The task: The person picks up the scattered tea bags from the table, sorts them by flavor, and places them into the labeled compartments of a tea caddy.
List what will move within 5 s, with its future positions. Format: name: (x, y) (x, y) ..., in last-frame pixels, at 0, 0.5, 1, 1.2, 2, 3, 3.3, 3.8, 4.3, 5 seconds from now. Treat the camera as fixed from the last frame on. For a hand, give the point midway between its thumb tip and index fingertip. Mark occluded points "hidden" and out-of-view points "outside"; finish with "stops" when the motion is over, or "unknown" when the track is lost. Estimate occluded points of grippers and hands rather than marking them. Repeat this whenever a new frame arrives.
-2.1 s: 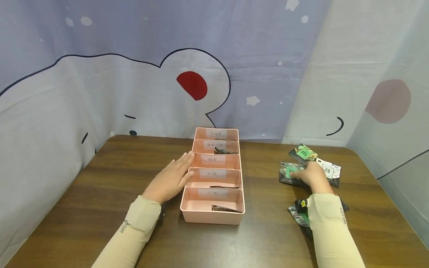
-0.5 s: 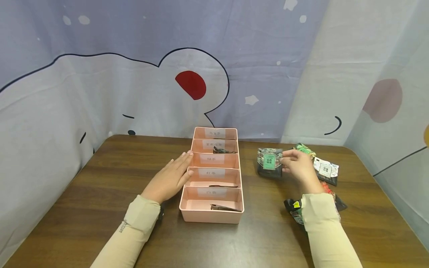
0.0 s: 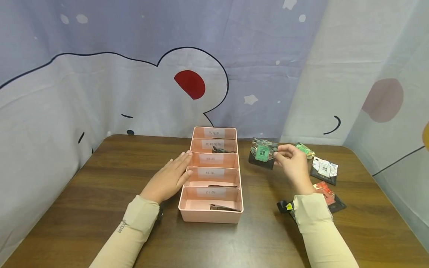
dark tea bag with green label: (263, 153) (261, 145) (249, 144) (241, 147) (227, 160) (225, 166) stops
right hand: (272, 152) (270, 145) (260, 146) (252, 149) (238, 159) (234, 167) (236, 165) (247, 157) (269, 153) (292, 144)

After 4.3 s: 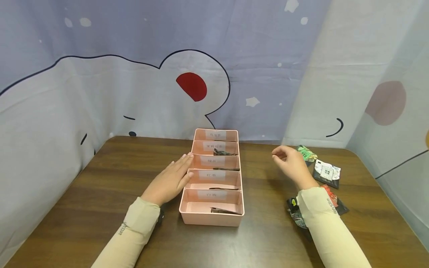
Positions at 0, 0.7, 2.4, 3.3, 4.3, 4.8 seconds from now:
yellow-green patterned tea bag: (306, 154) (298, 153) (300, 153) (294, 154) (277, 149) (266, 150)
right hand: (270, 155) (294, 146) (299, 150) (297, 149) (287, 145) (276, 147)

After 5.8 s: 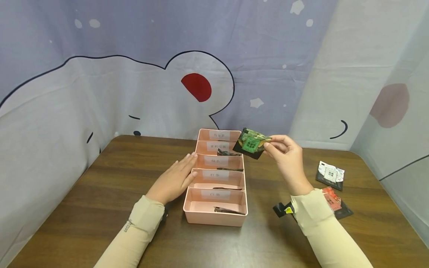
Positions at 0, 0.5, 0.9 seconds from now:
yellow-green patterned tea bag: (251, 143) (244, 134) (236, 129)
right hand: (263, 142) (255, 133) (246, 128)

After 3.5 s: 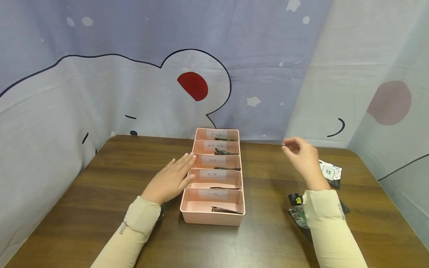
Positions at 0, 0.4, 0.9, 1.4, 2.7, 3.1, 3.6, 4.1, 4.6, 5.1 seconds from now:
white and black tea bag: (330, 173) (330, 173) (330, 173) (327, 172) (322, 169) (318, 164) (309, 157) (298, 151) (283, 148) (267, 148)
right hand: (280, 144) (306, 147) (328, 156) (333, 169) (330, 172) (325, 165) (314, 159) (304, 154) (292, 149) (277, 150)

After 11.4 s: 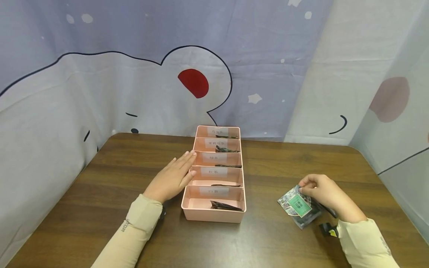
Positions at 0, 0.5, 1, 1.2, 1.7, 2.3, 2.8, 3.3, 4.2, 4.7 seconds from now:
dark tea bag with green label: (300, 205) (290, 197) (276, 189) (271, 184) (265, 164) (253, 149) (233, 147) (230, 155) (230, 162) (228, 159)
right hand: (295, 188) (290, 182) (282, 177) (279, 173) (275, 157) (266, 145) (246, 143) (240, 151) (242, 161) (246, 162)

